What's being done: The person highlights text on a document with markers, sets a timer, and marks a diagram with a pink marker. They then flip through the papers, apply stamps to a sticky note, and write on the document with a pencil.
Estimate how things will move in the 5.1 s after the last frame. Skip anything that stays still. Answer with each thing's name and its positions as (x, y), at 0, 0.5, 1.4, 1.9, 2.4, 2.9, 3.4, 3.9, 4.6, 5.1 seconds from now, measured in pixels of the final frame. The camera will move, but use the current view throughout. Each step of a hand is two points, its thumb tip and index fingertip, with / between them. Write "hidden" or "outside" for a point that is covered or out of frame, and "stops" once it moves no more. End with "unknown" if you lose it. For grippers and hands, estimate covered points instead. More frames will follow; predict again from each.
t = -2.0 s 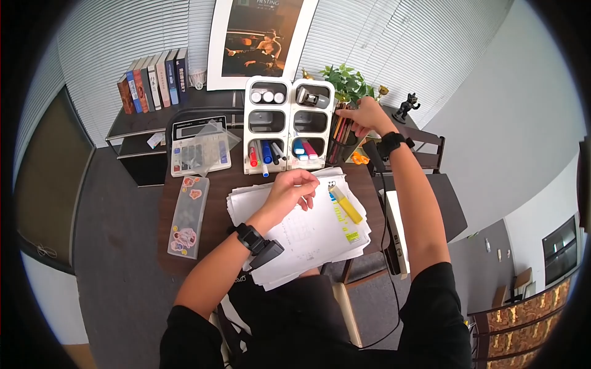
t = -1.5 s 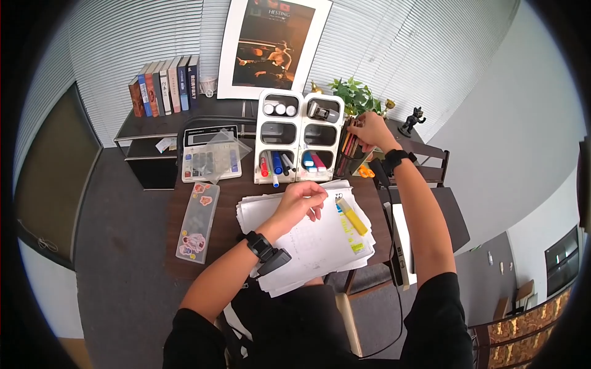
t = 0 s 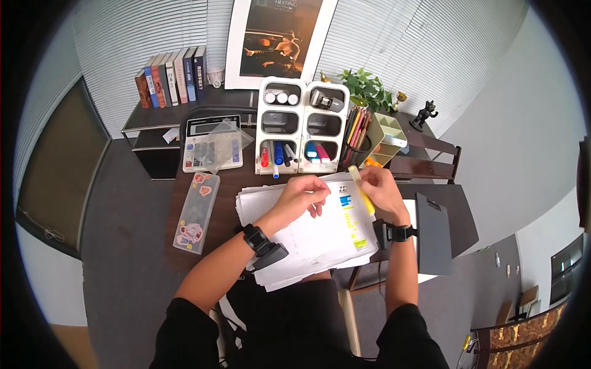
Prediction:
yellow highlighter: (362, 191) (336, 152) (320, 149) stops
red and white marker: (264, 155) (264, 155) (264, 155) (264, 155) (264, 155) (264, 155) (276, 157) (275, 154) (276, 158) (281, 165)
blue marker: (278, 154) (278, 154) (278, 154) (278, 154) (278, 154) (278, 154) (288, 153) (284, 149) (282, 156) (286, 166)
left hand: (327, 191)/(327, 194) (327, 191)/(328, 193) (288, 168)/(299, 147) (279, 175)/(288, 148) (275, 146)/(280, 169) (285, 145)/(294, 158) (287, 143)/(299, 148) (283, 137)/(304, 143) (288, 139)/(293, 137) (292, 151)/(301, 156)
right hand: (354, 186)/(355, 185) (337, 156)/(341, 151) (371, 150)/(370, 147) (366, 153)/(365, 150) stops

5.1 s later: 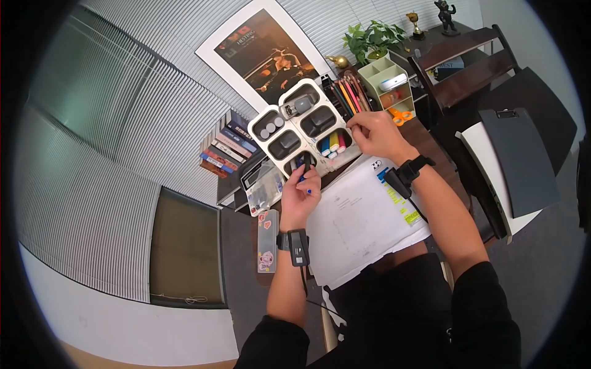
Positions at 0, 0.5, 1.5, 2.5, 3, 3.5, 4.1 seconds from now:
red and white marker: (296, 182) (296, 190) (332, 163) (301, 171) (287, 175) (251, 184) (273, 172)
blue marker: (303, 180) (306, 192) (340, 166) (311, 178) (296, 177) (256, 182) (287, 177)
thick black pen: hidden (314, 187) (353, 180) (326, 186) (310, 181) (274, 189) (297, 178)
white pen with black cap: hidden hidden (341, 144) (328, 140) (331, 143) (318, 151) (319, 148)
slim black pen with clip: hidden hidden hidden (312, 160) (293, 158) hidden hidden
left hand: (300, 165)/(309, 165) (312, 201)/(321, 201) (350, 188)/(359, 185) (322, 177)/(329, 174) (306, 174)/(313, 166) (260, 176)/(266, 165) (290, 169)/(291, 165)
right hand: (356, 128)/(353, 127) (351, 134)/(346, 133) (321, 148)/(318, 141) (324, 140)/(319, 126) (326, 141)/(325, 116) (321, 149)/(315, 137) (326, 146)/(321, 138)

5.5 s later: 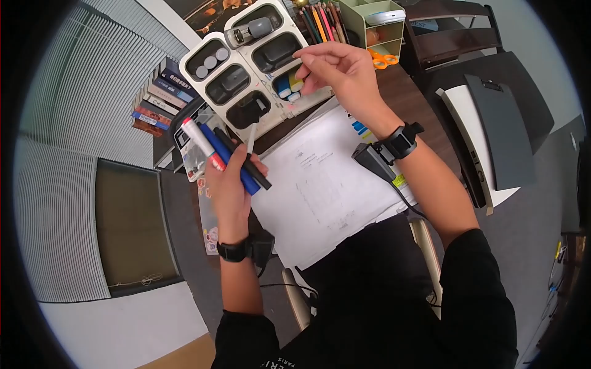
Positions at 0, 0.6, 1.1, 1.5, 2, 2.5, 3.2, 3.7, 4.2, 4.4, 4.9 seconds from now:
red and white marker: (205, 146) (224, 114) (256, 115) (217, 121) (211, 123) (205, 127) (196, 131) (174, 149) (208, 117) (253, 115) (272, 128)
blue marker: (229, 159) (243, 125) (273, 132) (239, 130) (234, 130) (230, 131) (223, 134) (198, 143) (225, 131) (252, 134) (237, 128)
thick black pen: (244, 159) (265, 131) (292, 143) (288, 90) (284, 97) (280, 97) (274, 92) (263, 110) (256, 150) (256, 150) (249, 138)
white pen with black cap: (252, 137) (251, 121) (250, 109) stops
white marker with green print: hidden hidden hidden hidden hidden hidden hidden hidden (199, 113) (244, 110) (268, 120)
left hand: (241, 143)/(236, 140) (261, 118)/(268, 111) (290, 130)/(298, 125) (245, 116)/(257, 111) (243, 114)/(246, 109) (240, 117)/(237, 109) (229, 118)/(225, 111) (198, 124)/(198, 124) (240, 122)/(234, 124) (259, 138)/(244, 134) (258, 152)/(249, 138)
right hand: (306, 59)/(296, 57) (321, 42)/(301, 47) (287, 92)/(291, 97) (317, 44)/(313, 52) (310, 63)/(301, 71) (312, 69)/(295, 69) (308, 61)/(298, 62) (284, 114)/(269, 96) (280, 125)/(268, 112) (284, 113)/(274, 109) (289, 90)/(282, 94)

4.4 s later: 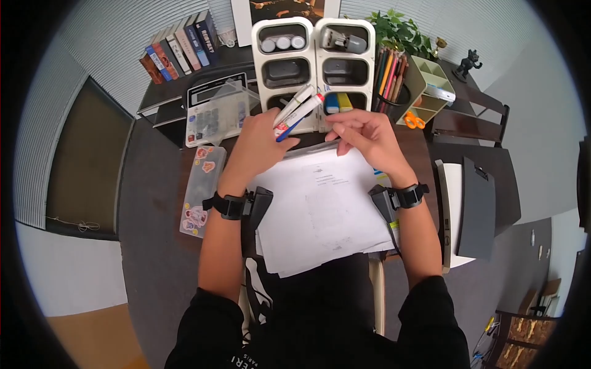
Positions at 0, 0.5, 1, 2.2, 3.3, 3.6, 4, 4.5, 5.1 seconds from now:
red and white marker: (299, 114) (304, 134) (266, 94) (224, 105) (245, 104) (226, 113) (258, 103) (312, 118) (225, 104)
blue marker: (288, 131) (282, 118) (275, 104) (248, 114) (265, 120) (249, 120) (274, 120) (315, 147) (252, 117)
thick black pen: (309, 142) (304, 131) (298, 118) (291, 118) (290, 120) hidden hidden hidden hidden
white marker with green print: (293, 105) (305, 125) (255, 87) hidden hidden hidden hidden hidden hidden
left hand: (293, 138)/(280, 127) (280, 150)/(280, 132) (300, 117)/(289, 115) (266, 98)/(261, 107) (282, 109)/(276, 115) (267, 104)/(265, 114) (294, 111)/(284, 117) (334, 149)/(335, 150) (269, 102)/(267, 106)
right hand: (337, 130)/(327, 121) (353, 113)/(343, 112) (345, 122)/(337, 119) (336, 129)/(324, 113) (361, 113)/(347, 107) (362, 112)/(346, 107) (361, 113)/(345, 107) (335, 127)/(332, 123) (345, 118)/(339, 105)

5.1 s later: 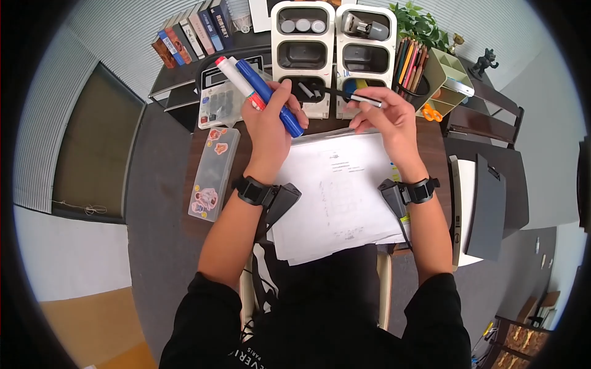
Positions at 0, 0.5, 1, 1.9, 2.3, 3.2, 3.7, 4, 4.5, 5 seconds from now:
red and white marker: (241, 84) (243, 84) (230, 87) (217, 88) (220, 88) (233, 84) (302, 83) (336, 104) (314, 90) (269, 81)
blue marker: (269, 98) (272, 99) (259, 97) (246, 95) (249, 96) (261, 97) (311, 108) (331, 130) (362, 107) (347, 99)
slim black pen with clip: (346, 95) (321, 113) (302, 132) (322, 114) (311, 105) (304, 100) hidden hidden hidden hidden
white marker with green print: hidden hidden hidden hidden hidden hidden (295, 77) (330, 96) (310, 82) (259, 76)
left hand: (287, 83)/(285, 88) (289, 84)/(284, 89) (276, 81)/(271, 86) (260, 77)/(256, 83) (263, 78)/(260, 85) (277, 81)/(272, 86) (333, 107)/(322, 110) (354, 140)/(339, 134) (328, 100)/(338, 120) (300, 83)/(305, 92)
right hand: (365, 104)/(359, 91) (347, 119)/(338, 99) (344, 129)/(332, 114) (342, 134)/(333, 129) (332, 127)/(319, 104) (339, 130)/(319, 104) (352, 108)/(340, 95) (349, 108)/(346, 105) (392, 89)/(382, 92) (381, 97)/(369, 89)

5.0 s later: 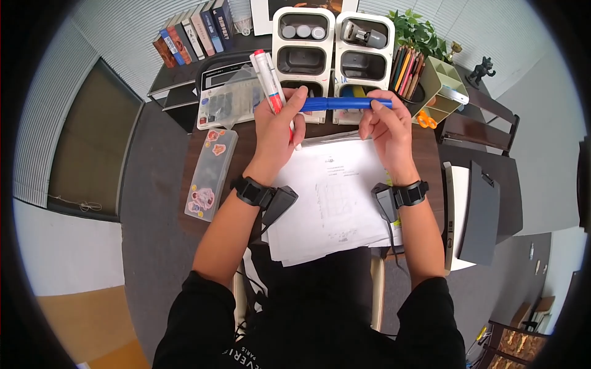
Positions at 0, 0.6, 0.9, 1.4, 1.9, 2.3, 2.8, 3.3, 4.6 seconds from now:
red and white marker: (269, 85) (286, 87) (315, 97) (324, 100) (323, 101) (288, 87) (235, 80) (283, 73) (372, 108)
blue marker: (344, 104) (363, 107) (374, 110) (372, 112) (371, 114) (344, 86) (315, 75) (318, 68) (313, 71)
white marker with green print: (260, 79) (276, 82) (309, 91) (315, 94) (316, 96) (275, 85) (220, 89) (269, 71) (324, 89)
left hand: (299, 88)/(304, 96) (319, 107)/(319, 98) (337, 119)/(340, 120) (340, 124)/(342, 135) (340, 125)/(342, 136) (311, 99)/(319, 111) (263, 77)/(266, 86) (296, 82)/(281, 84) (343, 109)/(347, 112)
right hand: (377, 103)/(366, 96) (370, 104)/(359, 96) (366, 107)/(356, 102) (367, 107)/(357, 110) (366, 107)/(356, 111) (379, 99)/(362, 92) (388, 100)/(371, 102) (385, 103)/(372, 105) (382, 99)/(376, 99)

